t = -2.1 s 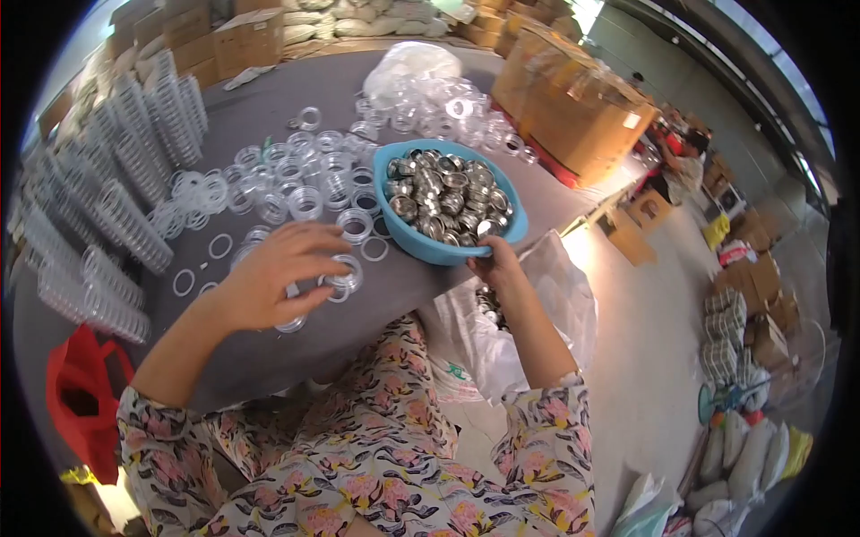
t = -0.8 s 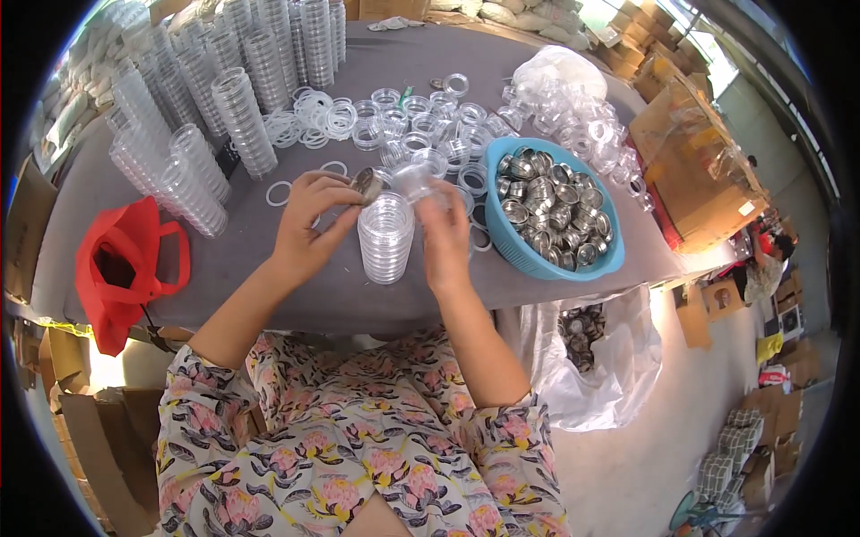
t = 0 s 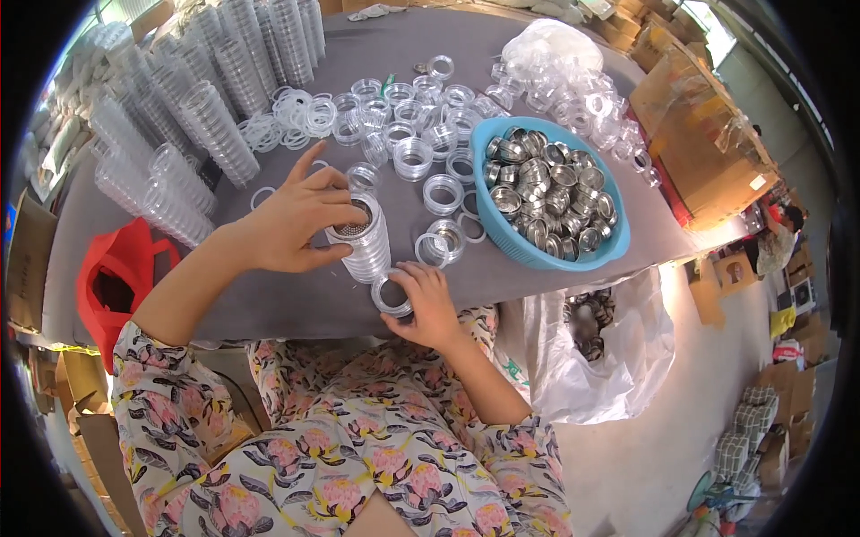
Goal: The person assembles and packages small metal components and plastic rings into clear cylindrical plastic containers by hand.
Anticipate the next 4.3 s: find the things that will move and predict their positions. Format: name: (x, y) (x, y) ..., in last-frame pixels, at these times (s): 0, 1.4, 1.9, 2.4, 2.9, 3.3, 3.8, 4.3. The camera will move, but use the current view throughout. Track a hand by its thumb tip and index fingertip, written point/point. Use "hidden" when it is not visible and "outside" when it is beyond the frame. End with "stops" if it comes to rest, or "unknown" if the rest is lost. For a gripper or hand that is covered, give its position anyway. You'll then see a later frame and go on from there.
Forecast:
stack of clear rings with metal strainers: hidden hidden hidden (423, 195) (436, 211) (470, 249) (463, 255) (452, 258)
clear plastic ring: (394, 293) (409, 274) stops
round metal strainer: hidden (493, 163) (341, 182) (350, 208) hidden hidden hidden hidden
left hand: (340, 250)/(358, 224) (478, 166)/(471, 162) (322, 200)/(318, 187) (338, 221)/(344, 213) (338, 247)/(347, 238) (410, 290)/(419, 275) (411, 300)/(420, 277) (407, 308)/(415, 284)
right hand: (388, 314)/(394, 275) (388, 272)/(407, 234) (336, 240)/(363, 184) (421, 201)/(432, 188) (422, 226)/(440, 210) (461, 260)/(479, 250) (443, 269)/(465, 254) (434, 275)/(458, 256)

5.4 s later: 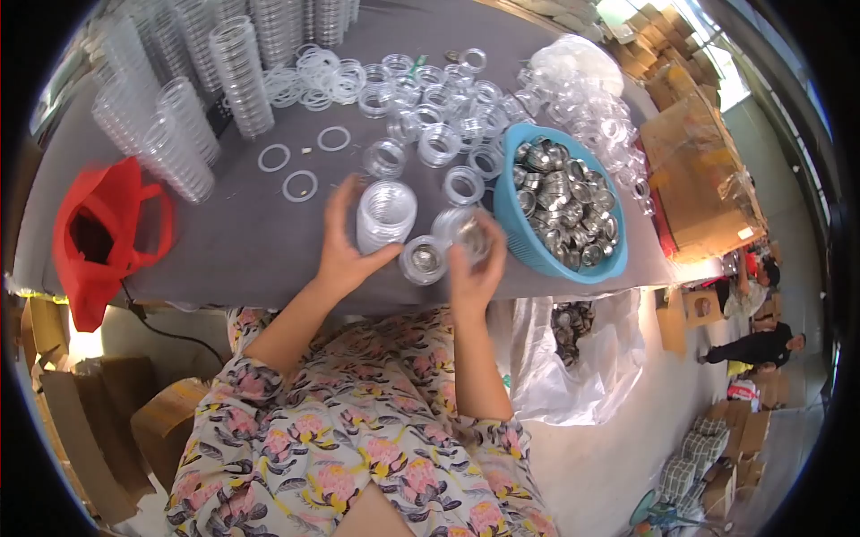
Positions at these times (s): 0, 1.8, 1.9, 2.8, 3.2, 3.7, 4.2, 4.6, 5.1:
stack of clear rings with metal strainers: (465, 235) (419, 258) (420, 257) (382, 227) (430, 249) (420, 267) (421, 254) stops
round metal strainer: hidden hidden hidden hidden hidden hidden (539, 208) (380, 213) (381, 213)
left hand: (399, 242)/(362, 179) (363, 238)/(380, 222) (364, 237)/(379, 221) (357, 194)/(369, 184) (416, 267)/(437, 256) (469, 251)/(481, 245) (505, 207)/(515, 202) (356, 232)/(376, 220) (366, 236)/(376, 226)
right hand: (444, 245)/(475, 216) (398, 272)/(429, 250) (398, 272)/(430, 250) (374, 246)/(412, 198) (434, 277)/(465, 237) (396, 274)/(437, 235) (398, 275)/(436, 232) (400, 272)/(439, 230) (403, 270)/(444, 229)

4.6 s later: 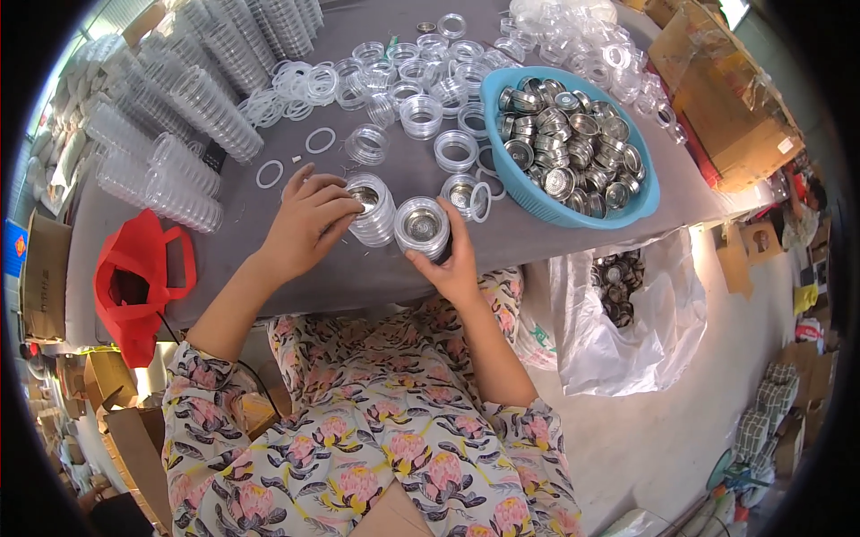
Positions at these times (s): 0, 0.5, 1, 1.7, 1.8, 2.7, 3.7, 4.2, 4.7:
stack of clear rings with metal strainers: (422, 228) (423, 227) (421, 226) (410, 237) (413, 234) (419, 223) (428, 217) (412, 233) (450, 208)
round metal strainer: (363, 200) (367, 199) (392, 178) hidden hidden hidden hidden hidden hidden
round metal strainer: hidden hidden hidden (556, 184) (562, 187) (368, 207) (425, 203) hidden hidden
left hand: (345, 225)/(359, 207) (357, 226)/(365, 214) (374, 210)/(381, 197) (536, 186)/(549, 188) (541, 178)/(553, 180) (356, 233)/(363, 217) (407, 237)/(417, 226) (504, 182)/(506, 167) (521, 154)/(519, 146)
right hand: (406, 255)/(438, 202) (409, 251)/(443, 200) (404, 252)/(440, 199) (390, 256)/(427, 201) (389, 256)/(426, 200) (399, 252)/(441, 198) (401, 251)/(468, 191) (383, 257)/(427, 203) (424, 234)/(480, 187)

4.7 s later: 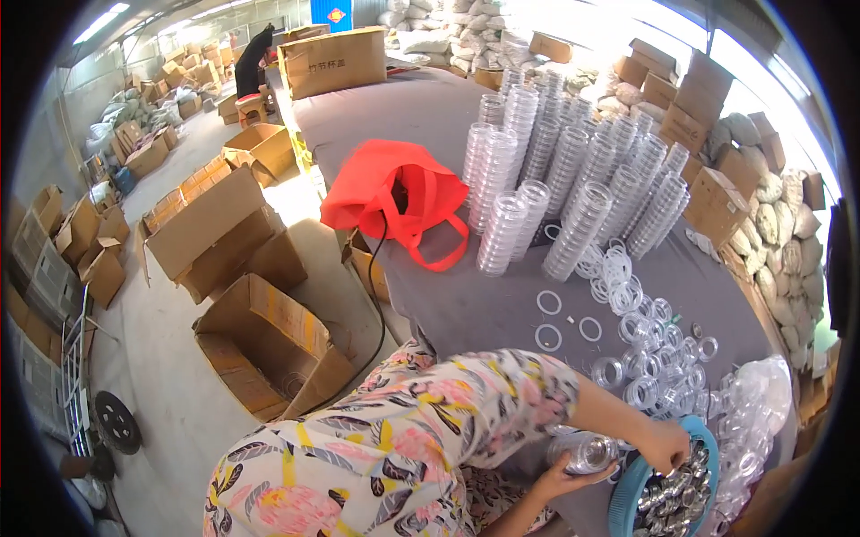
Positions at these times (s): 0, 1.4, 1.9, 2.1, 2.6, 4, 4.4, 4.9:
stack of clear rings with metal strainers: (591, 455) (578, 451) (591, 445) (589, 450) (583, 438) (591, 446) stops
round metal strainer: hidden hidden hidden hidden hidden (559, 409) (559, 408) (579, 385)
left hand: (651, 472)/(655, 466) (547, 416)/(552, 412) (578, 441)/(595, 444) (565, 451)/(580, 454) (654, 466)/(677, 461) (537, 414)/(558, 416) (536, 415)/(555, 415) (554, 393)/(563, 392)
right hand: (565, 450)/(615, 464) (547, 444)/(600, 454) (548, 439)/(604, 453) (551, 442)/(618, 455) (552, 432)/(595, 437) (564, 436)/(605, 446) (564, 439)/(607, 447) (566, 436)/(615, 444)

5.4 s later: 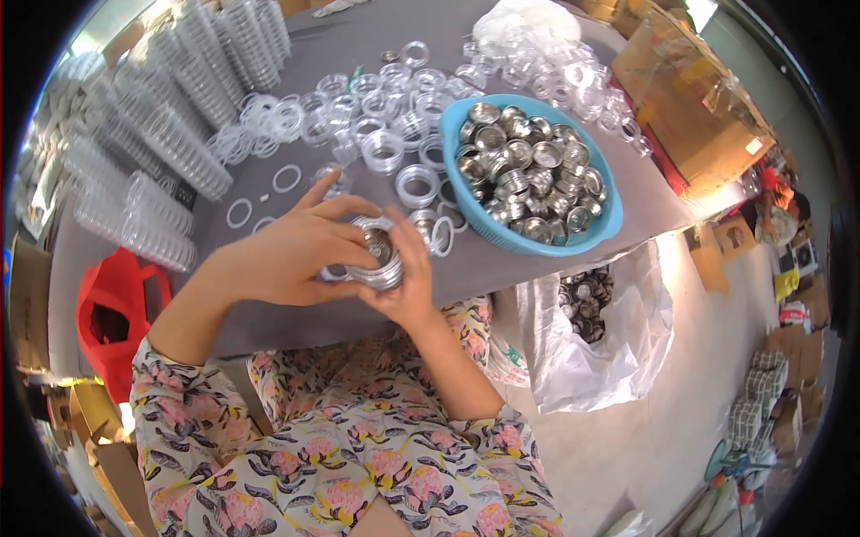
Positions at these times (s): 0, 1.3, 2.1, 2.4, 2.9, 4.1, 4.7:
stack of clear rings with metal strainers: (376, 254) (378, 250) (376, 244) (404, 240) (332, 237) (194, 190) (194, 190)
stack of clear plastic rings: (157, 242) (157, 242) (157, 242) (157, 242) (157, 242) (169, 229) (262, 246)
left hand: (357, 272)/(371, 263) (341, 284)/(348, 267) (358, 277)/(373, 254) (395, 294)/(413, 251) (327, 289)/(320, 242) (195, 245)/(148, 243) (298, 278)/(263, 241)
right hand: (348, 279)/(394, 223) (355, 278)/(404, 227) (352, 280)/(428, 201) (381, 286)/(426, 233) (333, 288)/(353, 242) (223, 246)/(216, 199) (227, 267)/(227, 212)

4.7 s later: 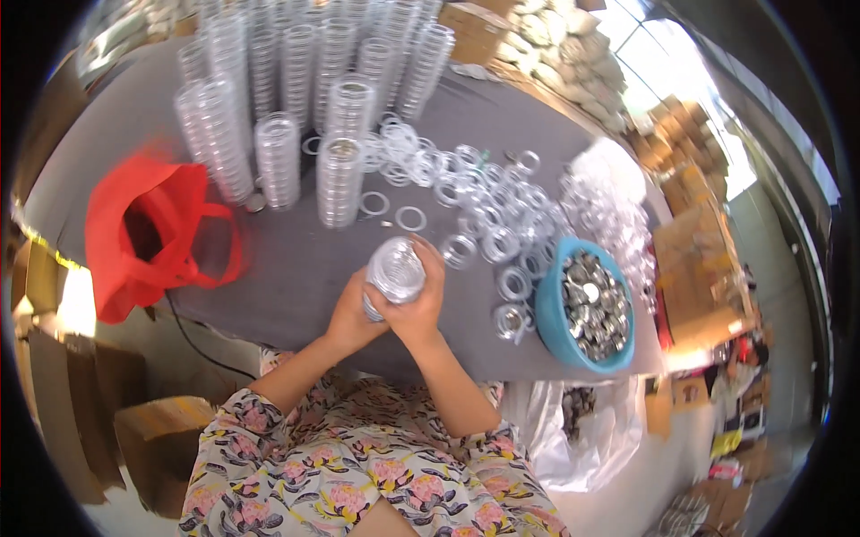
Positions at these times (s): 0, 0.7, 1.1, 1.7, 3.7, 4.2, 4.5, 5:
stack of clear plastic rings: (392, 275) (480, 283) (474, 282) (466, 280) (447, 293) (452, 287) (460, 285) (460, 287)
round metal strainer: hidden hidden (568, 307) (541, 273) hidden hidden hidden hidden
round metal strainer: hidden hidden hidden hidden (567, 302) (545, 278) (472, 283) (470, 283)
left hand: (395, 314)/(379, 267) (513, 288)/(532, 267) (550, 307)/(575, 298) (522, 290)/(534, 279) (559, 314)/(570, 301) (536, 292)/(541, 278) (452, 299)/(465, 286) (450, 307)/(461, 298)
right hand: (364, 280)/(415, 241) (429, 292)/(470, 276) (430, 289)/(457, 265) (437, 289)/(494, 266) (419, 296)/(475, 260) (428, 293)/(483, 266) (430, 294)/(484, 264) (430, 300)/(489, 259)

